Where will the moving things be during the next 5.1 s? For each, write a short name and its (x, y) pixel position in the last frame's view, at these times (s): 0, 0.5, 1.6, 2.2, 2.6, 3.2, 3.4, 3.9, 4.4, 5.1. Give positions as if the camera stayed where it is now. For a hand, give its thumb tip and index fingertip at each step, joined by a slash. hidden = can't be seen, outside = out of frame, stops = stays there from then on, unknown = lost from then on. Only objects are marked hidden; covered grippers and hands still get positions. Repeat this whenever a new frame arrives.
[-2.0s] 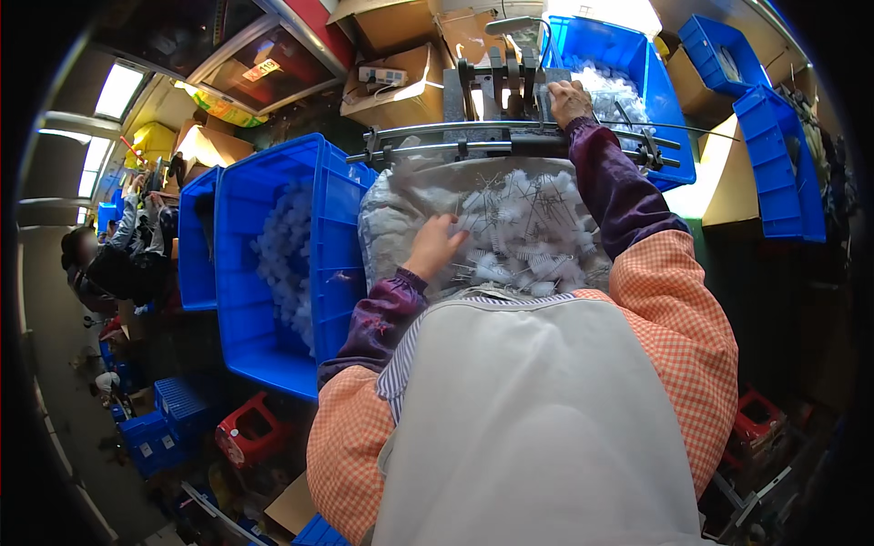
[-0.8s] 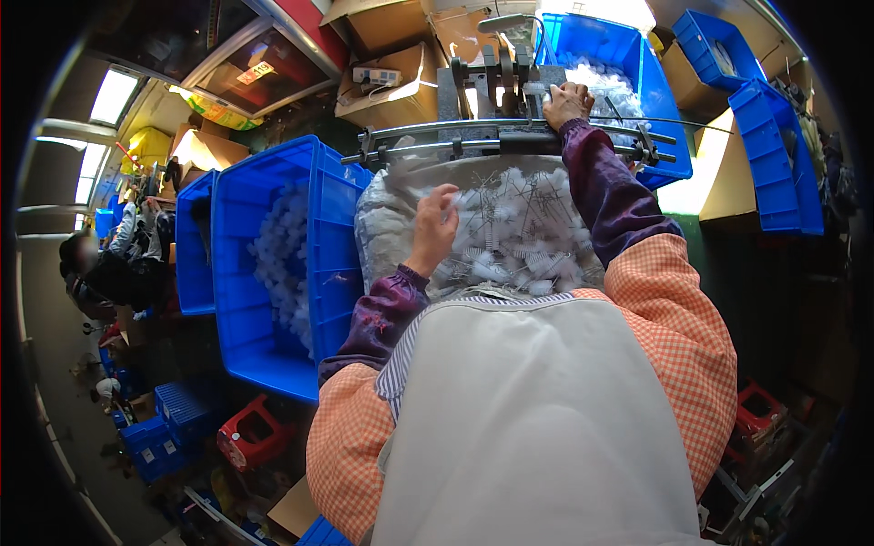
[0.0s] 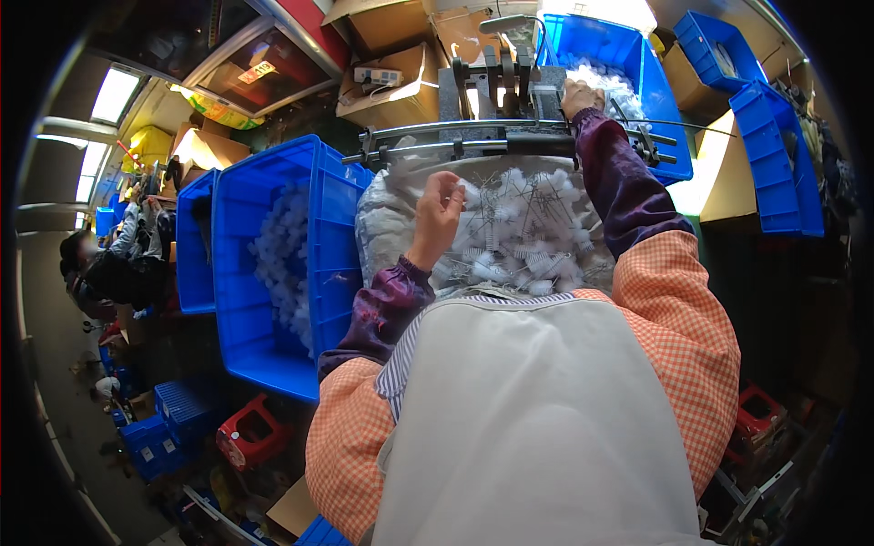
white bristle brush on wire stem: (464, 192) (508, 165) (540, 90) (538, 89) (541, 89) (525, 89) (530, 89) (587, 79) hidden hidden
white bristle brush on wire stem: hidden hidden hidden (443, 204) (442, 199) (449, 193) (451, 191) (470, 181) (538, 102) (541, 91)
dark metal sliding machine carriage: (539, 142) (539, 142) (539, 142) (539, 142) (536, 142) (518, 143) (526, 143) (541, 143) stops
left hand: (462, 188)/(458, 180) (502, 170)/(496, 162) (453, 219)/(452, 203) (438, 215)/(441, 197) (435, 204)/(434, 191) (442, 199)/(441, 184) (448, 197)/(444, 184) (469, 186)/(465, 171) (483, 199)/(472, 181) (462, 215)/(459, 211)
right hand: (568, 91)/(570, 89) (511, 170)/(495, 164) (540, 88)/(542, 85) (540, 90)/(539, 85) (553, 101)/(559, 93) (537, 99)/(543, 93) (546, 102)/(552, 94) (593, 87)/(596, 80) (541, 107)/(537, 101) (546, 92)/(548, 86)

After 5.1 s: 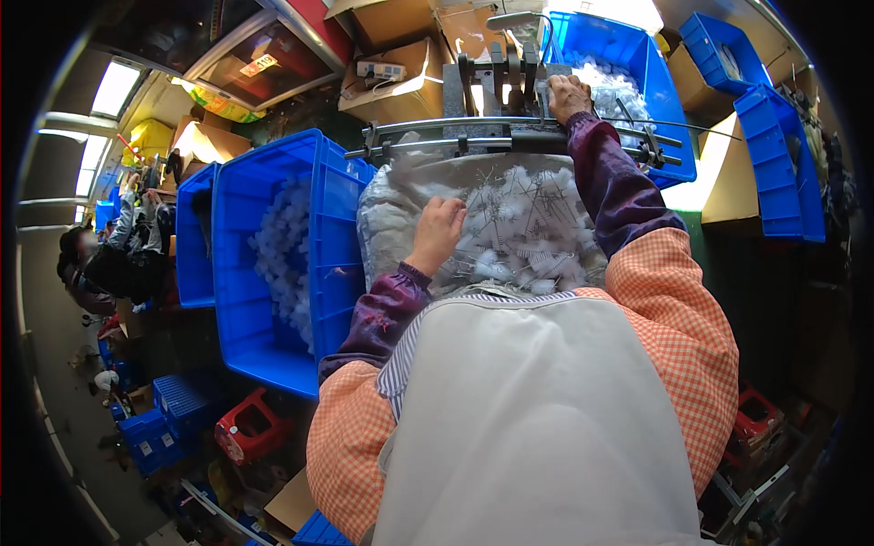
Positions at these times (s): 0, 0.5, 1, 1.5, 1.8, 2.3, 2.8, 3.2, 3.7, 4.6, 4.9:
white bristle brush on wire stem: (545, 89) (547, 88) (517, 86) (579, 77) hidden hidden hidden hidden hidden hidden hidden
white bristle brush on wire stem: hidden (449, 200) (454, 198) (461, 193) (486, 184) (552, 89) (546, 88) (548, 88) (513, 87) hidden hidden
white bristle brush on wire stem: hidden hidden hidden hidden hidden (475, 264) (463, 269) (452, 255) (458, 233) (522, 166) (552, 91)
dark metal sliding machine carriage: (542, 141) (543, 140) (506, 142) (545, 140) (545, 140) (545, 140) (545, 140) (545, 140) (497, 141) (544, 139) (544, 139)
left hand: (464, 212)/(461, 208) (445, 204)/(448, 195) (446, 200)/(451, 191) (459, 191)/(463, 185) (497, 182)/(497, 173) (495, 230)/(496, 222) (481, 240)/(478, 221) (466, 238)/(466, 220) (464, 218)/(470, 225) (502, 178)/(499, 162) (490, 241)/(475, 224)
right hand: (550, 90)/(552, 84) (556, 98)/(564, 90) (529, 96)/(536, 90) (584, 89)/(586, 85) (548, 133)/(543, 119) (554, 90)/(556, 83) (550, 88)/(551, 81) (560, 94)/(566, 85) (529, 97)/(534, 90) (526, 157)/(509, 138) (557, 94)/(556, 88)

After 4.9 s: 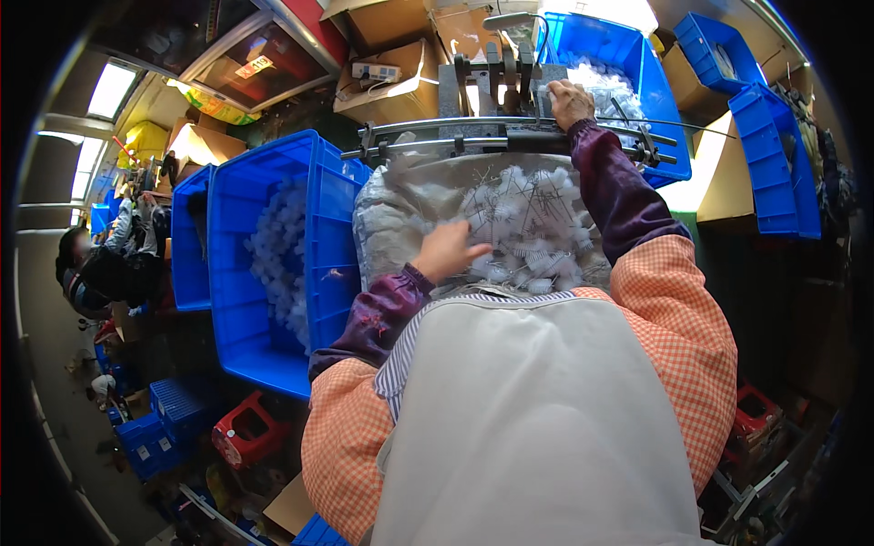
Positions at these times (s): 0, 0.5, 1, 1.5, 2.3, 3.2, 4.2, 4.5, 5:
white bristle brush on wire stem: (545, 91) (539, 87) (525, 87) (539, 87) hidden hidden hidden hidden hidden
white bristle brush on wire stem: hidden hidden (454, 205) (451, 199) (524, 106) (539, 89) (529, 87) (508, 88) (573, 76)
white bristle brush on wire stem: hidden hidden hidden hidden hidden hidden (444, 199) (451, 197) (463, 196)
dark metal sliding machine carriage: (539, 139) (539, 139) (519, 140) (533, 140) (537, 141) (537, 141) (524, 140) (501, 141) (538, 141)
left hand: (484, 242)/(470, 225) (470, 234)/(474, 230) (458, 211)/(457, 206) (450, 200)/(455, 190) (486, 188)/(475, 183) (457, 216)/(447, 218) (441, 207)/(447, 193) (450, 201)/(453, 187) (466, 196)/(469, 185)
right hand: (550, 95)/(549, 89) (541, 89)/(543, 82) (535, 100)/(542, 91) (548, 97)/(552, 90) (532, 118)/(527, 113) (545, 91)/(546, 85) (539, 99)/(546, 91) (523, 97)/(528, 90) (578, 89)/(581, 80)

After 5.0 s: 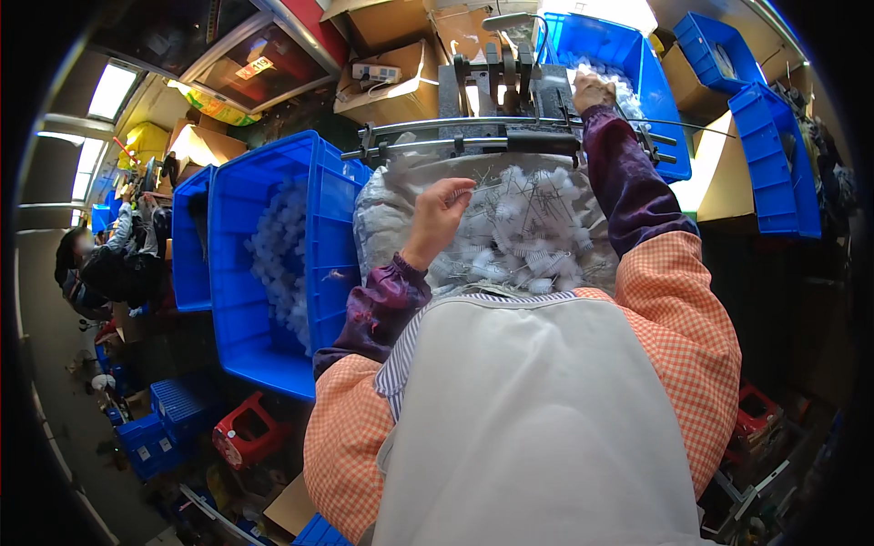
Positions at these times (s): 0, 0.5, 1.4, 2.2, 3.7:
white bristle brush on wire stem: (464, 195) (516, 131) (546, 89) (542, 88) (517, 86)
dark metal sliding machine carriage: (541, 141) (541, 141) (541, 141) (541, 141) (509, 141)
left hand: (467, 195)/(470, 184) (490, 184)/(477, 166) (443, 227)/(419, 213) (430, 221)/(405, 210) (453, 209)/(457, 195)
right hand: (580, 90)/(582, 80) (526, 137)/(518, 124) (548, 88)/(549, 82) (544, 92)/(547, 85) (529, 99)/(535, 91)

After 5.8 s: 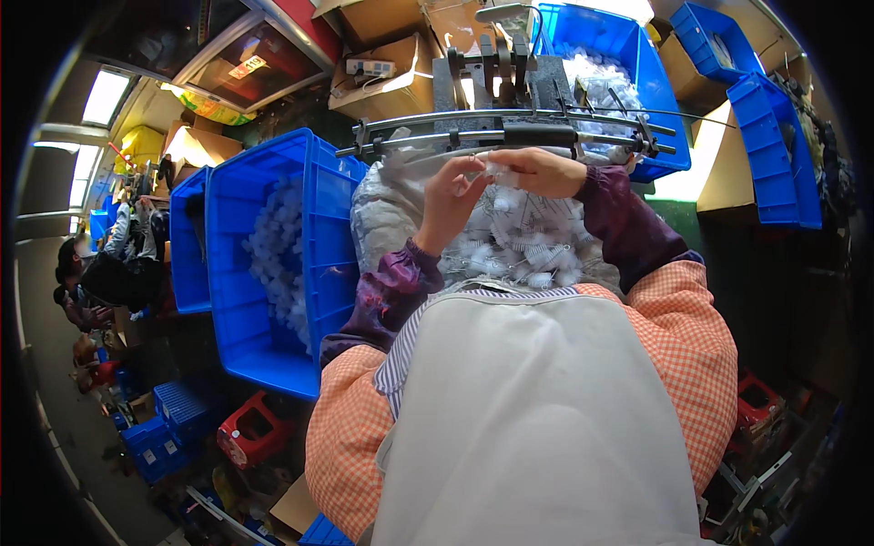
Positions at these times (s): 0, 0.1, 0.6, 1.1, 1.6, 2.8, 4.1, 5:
white bristle brush on wire stem: (497, 168) (512, 138) (536, 79) (535, 79) (538, 80) (585, 66) hidden hidden
white bristle brush on wire stem: hidden hidden (450, 199) (445, 208) (443, 206) (477, 175) (536, 79) (531, 78)
left hand: (481, 180)/(474, 167) (475, 177)/(469, 168) (452, 200)/(456, 201) (455, 206)/(457, 202) (451, 204)/(454, 198) (469, 181)/(469, 166) (451, 196)/(447, 184) (442, 189)/(444, 175)
right hand: (508, 163)/(490, 149) (514, 135)/(503, 128) (543, 82)/(541, 75) (539, 80)/(539, 75) (549, 84)/(552, 78) (596, 73)/(599, 64) (540, 80)/(541, 76) (541, 90)/(548, 82)

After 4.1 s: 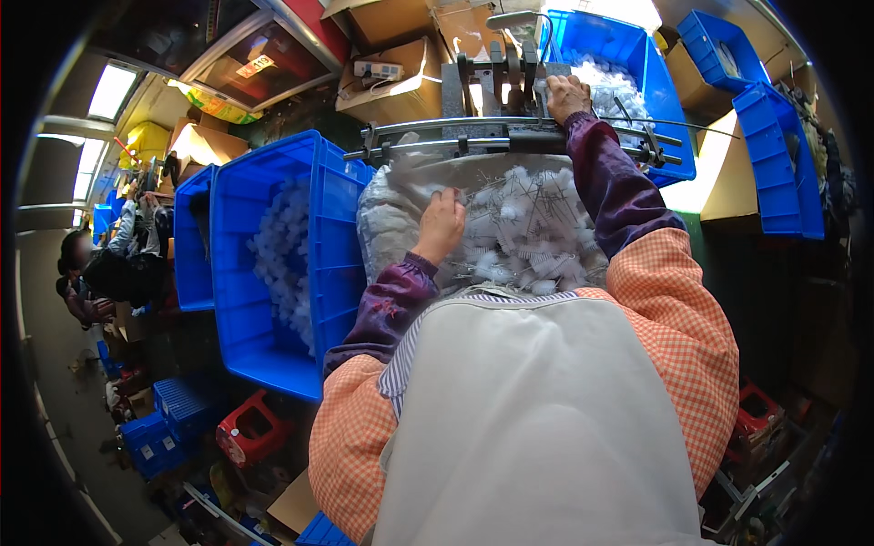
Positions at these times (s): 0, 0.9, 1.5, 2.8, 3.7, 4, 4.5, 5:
white bristle brush on wire stem: hidden (455, 192) (463, 187) (544, 88) (518, 86) (527, 87) (592, 77) hidden
white bristle brush on wire stem: hidden hidden hidden hidden (444, 206) (447, 211) (483, 200) (517, 151)
dark metal sliding machine carriage: (541, 141) (534, 141) (541, 141) (543, 140) (509, 142) (519, 141) (545, 140) (545, 140)
left hand: (458, 203)/(454, 191) (449, 196)/(452, 182) (458, 194)/(456, 178) (450, 235)/(448, 220) (441, 211)/(437, 201) (437, 206)/(435, 196) (478, 213)/(483, 205) (528, 227)/(539, 214)
right hand: (548, 89)/(549, 85) (548, 99)/(556, 91) (557, 95)/(561, 90) (548, 91)/(550, 85) (531, 96)/(537, 90) (540, 97)/(546, 91) (606, 84)/(611, 77) (517, 145)/(513, 146)

